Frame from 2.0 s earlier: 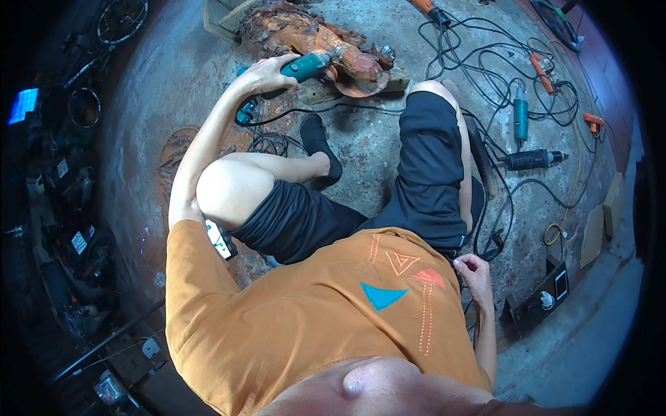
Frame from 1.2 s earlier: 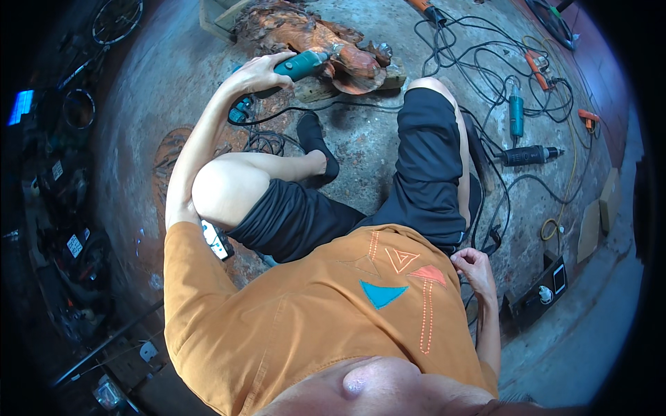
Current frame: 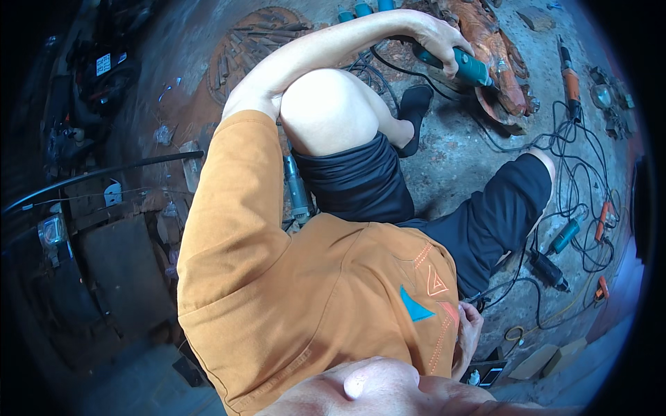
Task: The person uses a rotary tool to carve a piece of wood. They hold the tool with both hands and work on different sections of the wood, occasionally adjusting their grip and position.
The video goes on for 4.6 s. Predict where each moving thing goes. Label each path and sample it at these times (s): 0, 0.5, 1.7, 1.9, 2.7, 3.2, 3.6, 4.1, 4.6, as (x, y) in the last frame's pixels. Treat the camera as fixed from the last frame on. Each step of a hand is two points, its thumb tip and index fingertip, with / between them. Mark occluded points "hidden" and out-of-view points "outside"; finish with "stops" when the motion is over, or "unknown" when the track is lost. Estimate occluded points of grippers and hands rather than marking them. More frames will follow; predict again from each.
teal corded rotary tool: (460, 64) (481, 61) (494, 55) (517, 73) (542, 125) (556, 135) (565, 131) (523, 65) (398, 63)
left hand: (447, 71)/(469, 51) (459, 70)/(484, 51) (472, 63)/(475, 39) (488, 82)/(502, 54) (528, 117)/(546, 109) (533, 133)/(553, 112) (521, 108)/(552, 90) (485, 86)/(510, 51) (406, 81)/(399, 64)
right hand: (458, 305)/(454, 304) (450, 308)/(449, 308) (509, 288)/(508, 279) (523, 173)/(509, 149) (561, 132)/(535, 108) (569, 136)/(543, 110) (576, 130)/(554, 102) (490, 58)/(486, 55) (497, 109)/(488, 98)

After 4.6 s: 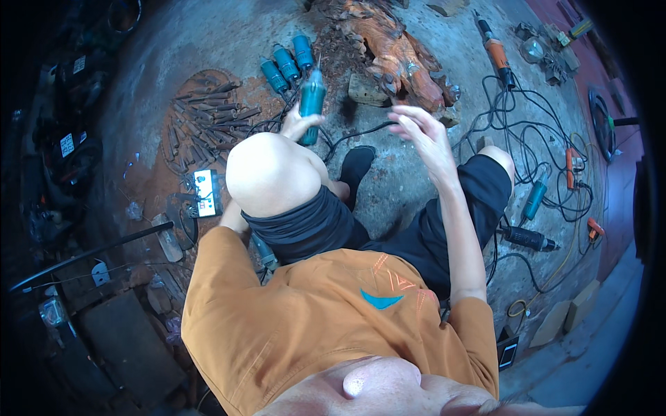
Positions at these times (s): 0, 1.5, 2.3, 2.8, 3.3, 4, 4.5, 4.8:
teal corded rotary tool: (311, 104) (324, 126) stops
left hand: (324, 117)/(316, 103) (347, 49)/(354, 44) (420, 299)/(424, 298) (423, 305)/(424, 307) (426, 312)/(429, 308) (420, 314)/(425, 312) (431, 307)/(434, 305) (434, 312)/(442, 309)
right hand: (403, 117)/(395, 109) (439, 302)/(440, 302) (420, 314)/(421, 313) (422, 314)/(423, 317) (423, 314)/(425, 312) stops

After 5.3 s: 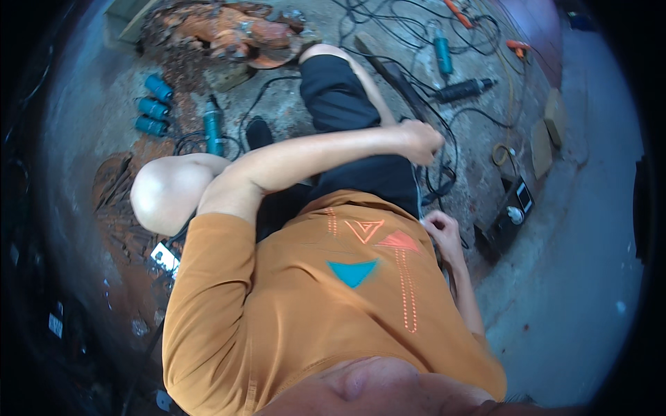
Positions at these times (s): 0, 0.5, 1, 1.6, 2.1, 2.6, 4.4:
blue keypad mobile phone: hidden hidden hidden (437, 203) (498, 183) (513, 138) (510, 211)
left hand: (419, 162)/(427, 150) (413, 158)/(418, 151) (393, 146)/(407, 148) (400, 124)/(420, 131) (406, 69)/(408, 66) (386, 46)/(385, 47) (146, 121)/(146, 116)
right hand: (422, 222)/(424, 226) (406, 183)/(406, 168) (409, 185)/(413, 167) (399, 205)/(404, 178) (462, 193)/(451, 192) (495, 148)/(483, 140) (464, 105)/(459, 100)

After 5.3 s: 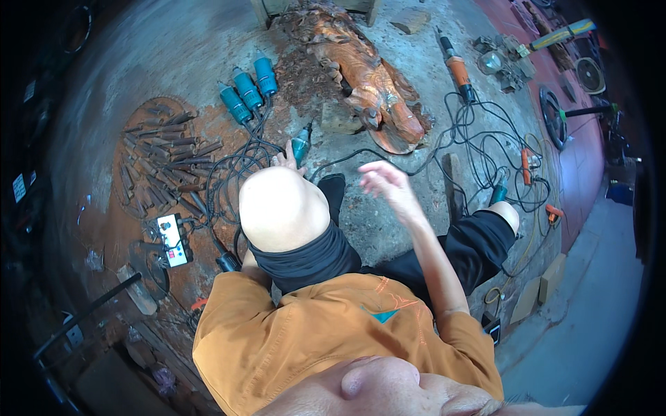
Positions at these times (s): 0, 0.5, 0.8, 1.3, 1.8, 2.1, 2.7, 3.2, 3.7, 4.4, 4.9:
teal corded rotary tool: (300, 147) (290, 146) (301, 131) (328, 132) (392, 109) (412, 111) (394, 115) (384, 117) (374, 121) (379, 111) (396, 101)
left hand: (299, 169)/(291, 154) (297, 167)/(286, 148) (300, 157)/(290, 121) (309, 163)/(316, 100) (357, 124)/(359, 96) (379, 149)/(374, 115) (362, 148)/(351, 118) (337, 151)/(326, 129) (325, 134)/(322, 96) (319, 130)/(366, 98) (335, 114)/(382, 94)
right hand: (371, 173)/(363, 171) (323, 172)/(320, 174) (303, 146)/(294, 144) (344, 116)/(307, 107) (417, 93)/(377, 90) (430, 95)/(389, 90) (411, 95)/(371, 93) (393, 98)/(353, 94) (359, 108)/(330, 90) (352, 112)/(321, 103) (369, 105)/(332, 94)

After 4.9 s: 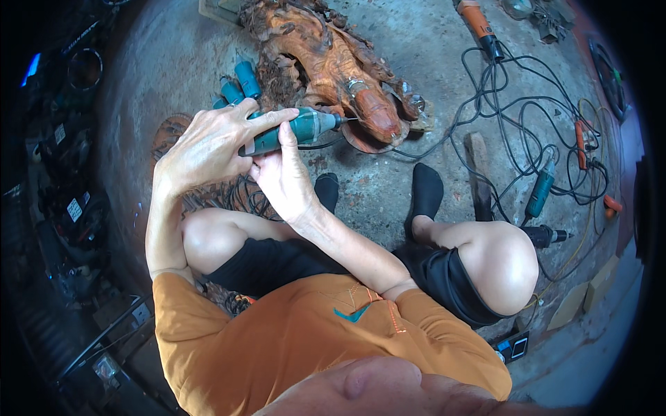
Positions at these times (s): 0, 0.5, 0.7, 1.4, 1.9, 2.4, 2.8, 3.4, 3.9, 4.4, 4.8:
teal corded rotary tool: (285, 131) (292, 123) (294, 121) (295, 117) (294, 112) (292, 109) (294, 109) (299, 118) (297, 119) (299, 111) (303, 110)
left hand: (243, 155)/(295, 110) (248, 143)/(306, 101) (248, 143)/(309, 101) (251, 139)/(311, 97) (251, 130)/(307, 92) (251, 123)/(299, 89) (251, 124)/(307, 89) (252, 139)/(315, 98) (250, 140)/(309, 101) (257, 136)/(313, 92) (261, 133)/(318, 91)
right hand: (292, 124)/(260, 116) (300, 113)/(262, 108) (304, 111)/(264, 106) (306, 107)/(265, 101) (304, 101)/(265, 96) (304, 99)/(263, 93) (306, 101)/(264, 93) (311, 108)/(268, 100) (308, 109)/(268, 101) (310, 105)/(275, 96) (313, 102)/(280, 93)

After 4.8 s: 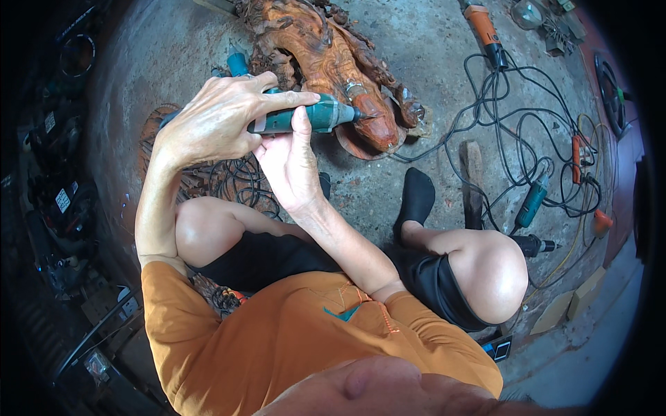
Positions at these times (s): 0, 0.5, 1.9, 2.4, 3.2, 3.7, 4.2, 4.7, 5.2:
teal corded rotary tool: (298, 115) (290, 121) (285, 126) (284, 121) (283, 114) (286, 108) (278, 107) stops
left hand: (252, 138)/(314, 97) (246, 144)/(304, 106) (241, 148)/(298, 110) (243, 141)/(300, 102) (240, 136)/(296, 94) (249, 126)/(299, 88) (241, 130)/(293, 86) stops
right hand: (308, 109)/(274, 94) (299, 115)/(267, 103) (295, 120)/(259, 112) (295, 112)/(259, 105) (295, 106)/(255, 98) (299, 99)/(261, 92) (290, 97)/(255, 95) stops

